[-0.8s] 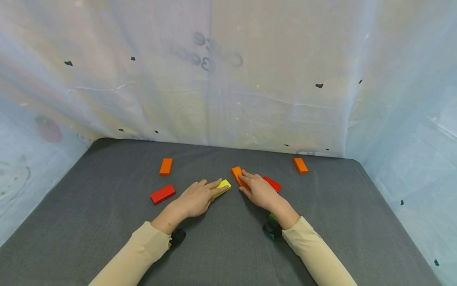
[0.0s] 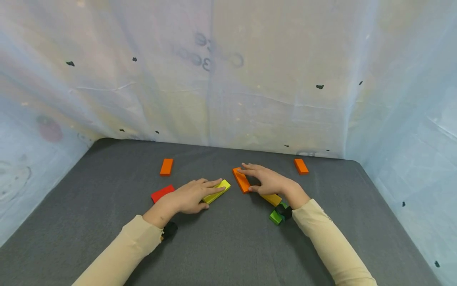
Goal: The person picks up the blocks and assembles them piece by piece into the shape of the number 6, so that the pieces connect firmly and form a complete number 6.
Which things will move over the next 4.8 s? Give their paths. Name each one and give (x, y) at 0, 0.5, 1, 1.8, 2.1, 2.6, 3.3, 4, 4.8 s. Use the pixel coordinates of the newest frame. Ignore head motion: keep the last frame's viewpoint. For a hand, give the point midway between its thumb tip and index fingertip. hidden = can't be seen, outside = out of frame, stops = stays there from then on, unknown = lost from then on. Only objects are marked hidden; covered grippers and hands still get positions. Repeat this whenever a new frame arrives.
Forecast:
long lemon-yellow block: (217, 191) (217, 193) (217, 194) (218, 193) (217, 194) (215, 192) (214, 185) (215, 179) (217, 176)
long orange block: (241, 180) (241, 180) (241, 180) (241, 180) (240, 180) (238, 180) (237, 169) (237, 164) (236, 160)
left hand: (214, 199) (214, 197) (215, 196) (216, 194) (216, 193) (215, 192) (213, 184) (215, 176) (217, 176)
right hand: (241, 181) (239, 182) (239, 183) (238, 182) (237, 182) (234, 181) (233, 170) (233, 164) (232, 160)

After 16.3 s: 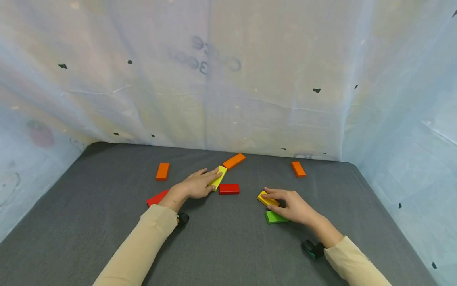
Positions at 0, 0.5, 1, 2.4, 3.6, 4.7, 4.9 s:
golden-yellow block: (268, 199) (268, 199) (262, 195) (249, 192) stops
right hand: (262, 202) (263, 203) (257, 198) (244, 195) (265, 209) (268, 218) (271, 222)

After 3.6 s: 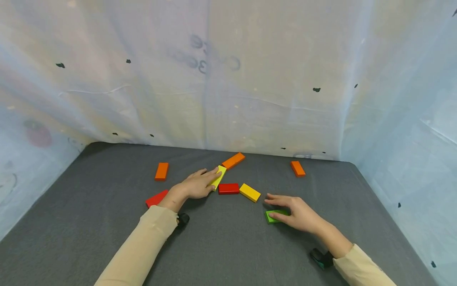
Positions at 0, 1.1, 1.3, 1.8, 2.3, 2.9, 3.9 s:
green block: (276, 216) (276, 218) (276, 220) (272, 218) (264, 212) stops
right hand: (265, 209) (267, 218) (271, 222) (266, 219) (258, 215) (256, 214) (270, 197)

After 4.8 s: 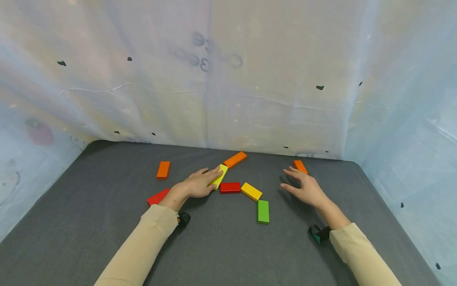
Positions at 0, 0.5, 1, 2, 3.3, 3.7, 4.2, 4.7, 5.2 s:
short orange block: (301, 167) (301, 167) (300, 168) (299, 166) (297, 170) (293, 168) (287, 167) (282, 167) (276, 168)

